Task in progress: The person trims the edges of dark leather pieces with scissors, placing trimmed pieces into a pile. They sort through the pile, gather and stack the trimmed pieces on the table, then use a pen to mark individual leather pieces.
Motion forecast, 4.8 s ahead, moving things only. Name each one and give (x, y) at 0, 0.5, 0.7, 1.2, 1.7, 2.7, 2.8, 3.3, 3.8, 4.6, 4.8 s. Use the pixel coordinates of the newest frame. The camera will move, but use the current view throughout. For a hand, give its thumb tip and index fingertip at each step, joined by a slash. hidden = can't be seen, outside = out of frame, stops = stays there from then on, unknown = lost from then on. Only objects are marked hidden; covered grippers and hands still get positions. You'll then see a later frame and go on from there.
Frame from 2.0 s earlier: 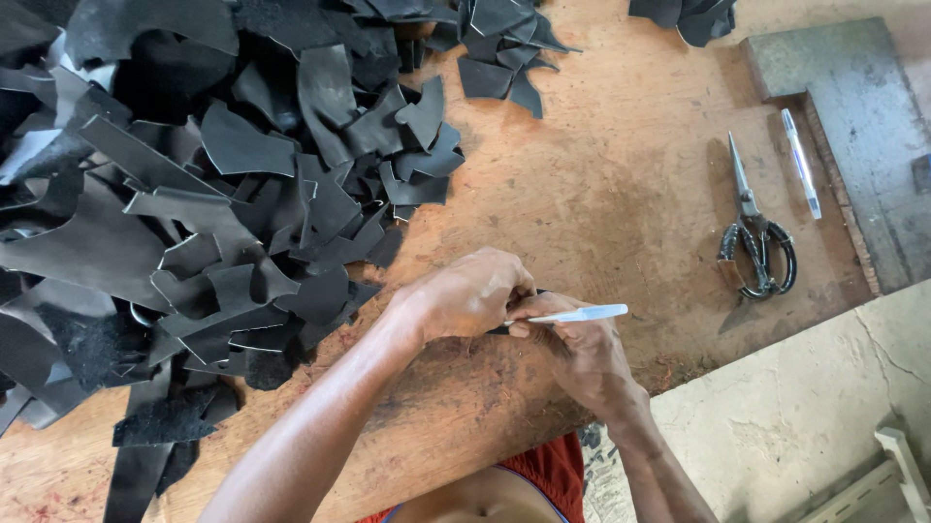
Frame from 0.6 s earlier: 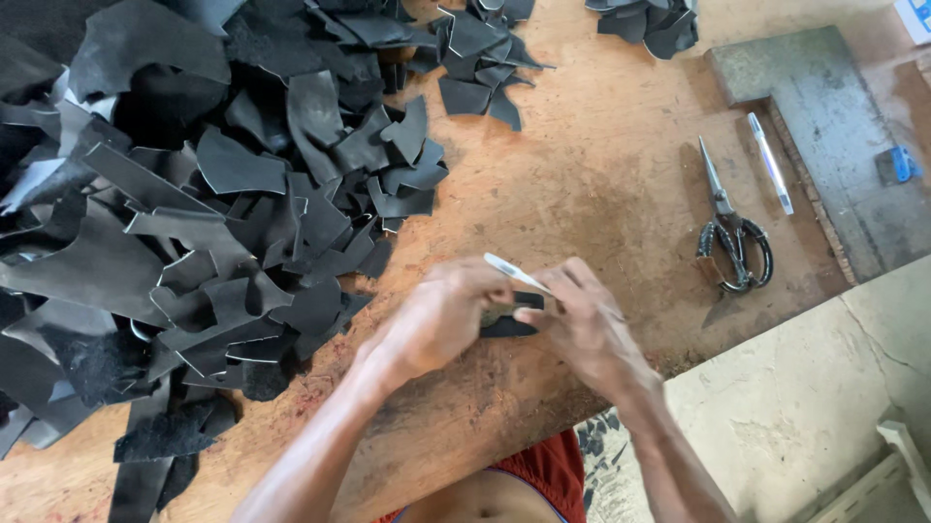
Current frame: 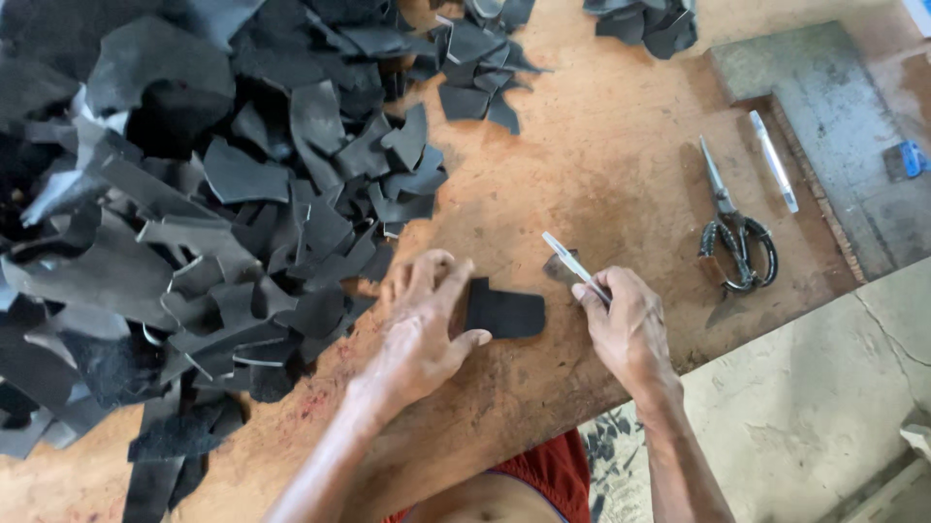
white pen: (576, 267) (625, 279) (599, 300) (598, 269) (625, 232) (705, 196) (651, 204) (603, 201) (598, 178) (615, 154) (607, 199)
small brown template: (561, 267) (597, 276) (578, 291) (579, 269) (605, 233) (675, 202) (623, 208) (580, 203) (580, 184) (592, 165) (573, 206)
notched black leather piece: (506, 311) (547, 264) (601, 209) (630, 171) (654, 181) (686, 177) stops
oblong black leather piece: (474, 41) (474, 41) (474, 41) (474, 41) (474, 41) (474, 41) (474, 41) hidden hidden (468, 251) (487, 259)
left hand: (483, 341)/(465, 268) (510, 267)/(514, 233) (554, 221)/(553, 184) (617, 216)/(615, 164) (620, 219)/(654, 164) (647, 207)/(658, 148) (607, 172)/(609, 113) (525, 70)/(489, 17) (424, 59)/(426, 45) (455, 265)/(440, 223) (467, 267)/(473, 242)
right hand: (581, 285)/(597, 290) (599, 304)/(600, 300) (591, 318)/(591, 321) (592, 296)/(590, 300) (616, 253)/(620, 256) (694, 216)/(697, 220) (646, 222)/(646, 228) (601, 211)/(603, 216) (600, 195)/(603, 202) (606, 180)/(610, 189) (596, 219)/(601, 228)

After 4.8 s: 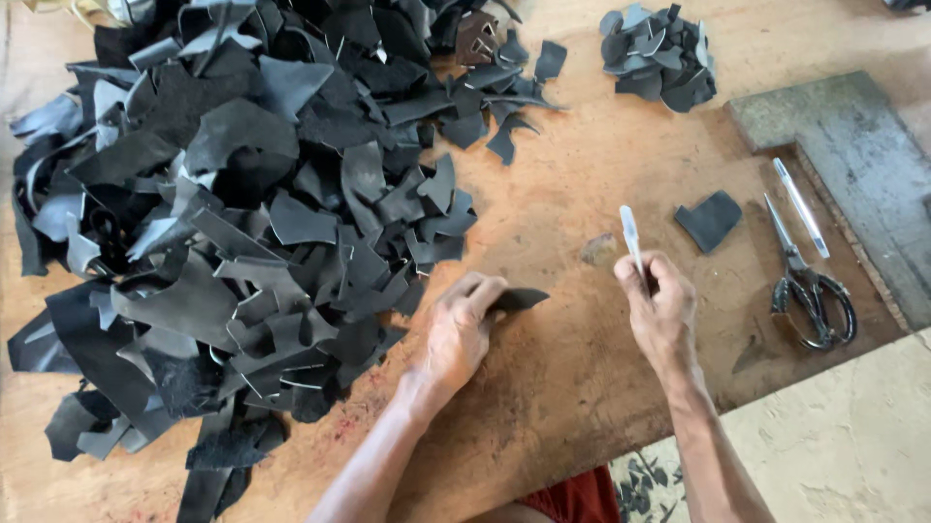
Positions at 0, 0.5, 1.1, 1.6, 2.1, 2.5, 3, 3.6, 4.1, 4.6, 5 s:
white pen: (633, 244) (642, 310) (531, 311) (535, 314) (565, 313) (561, 316) (565, 314) (638, 323) (580, 327) (589, 324) (580, 350)
small brown template: (599, 250) (603, 327) (514, 343) (517, 346) (517, 348) (516, 350) (518, 348) (522, 344) (527, 347) stops
oblong black leather piece: (515, 299) (520, 336) (514, 342) (516, 347) (517, 348) (516, 349) (517, 348) stops
left hand: (495, 307)/(501, 283) (502, 326)/(505, 307) (479, 368)/(478, 304) (543, 431)/(537, 381) (560, 434)/(539, 376) (563, 433)/(540, 369) (562, 431)/(542, 370) (597, 416)/(563, 362) (585, 429)/(575, 361) (589, 440)/(584, 367) (599, 448)/(588, 384)
right hand: (622, 263)/(628, 272) (625, 335)/(623, 333) (536, 344)/(544, 323) (539, 349)/(552, 331) (561, 339)/(572, 336) (559, 347)/(567, 338) (562, 346)/(568, 337) (583, 328)/(573, 324) (537, 333)/(535, 323) (545, 335)/(542, 327) (540, 366)/(538, 352)

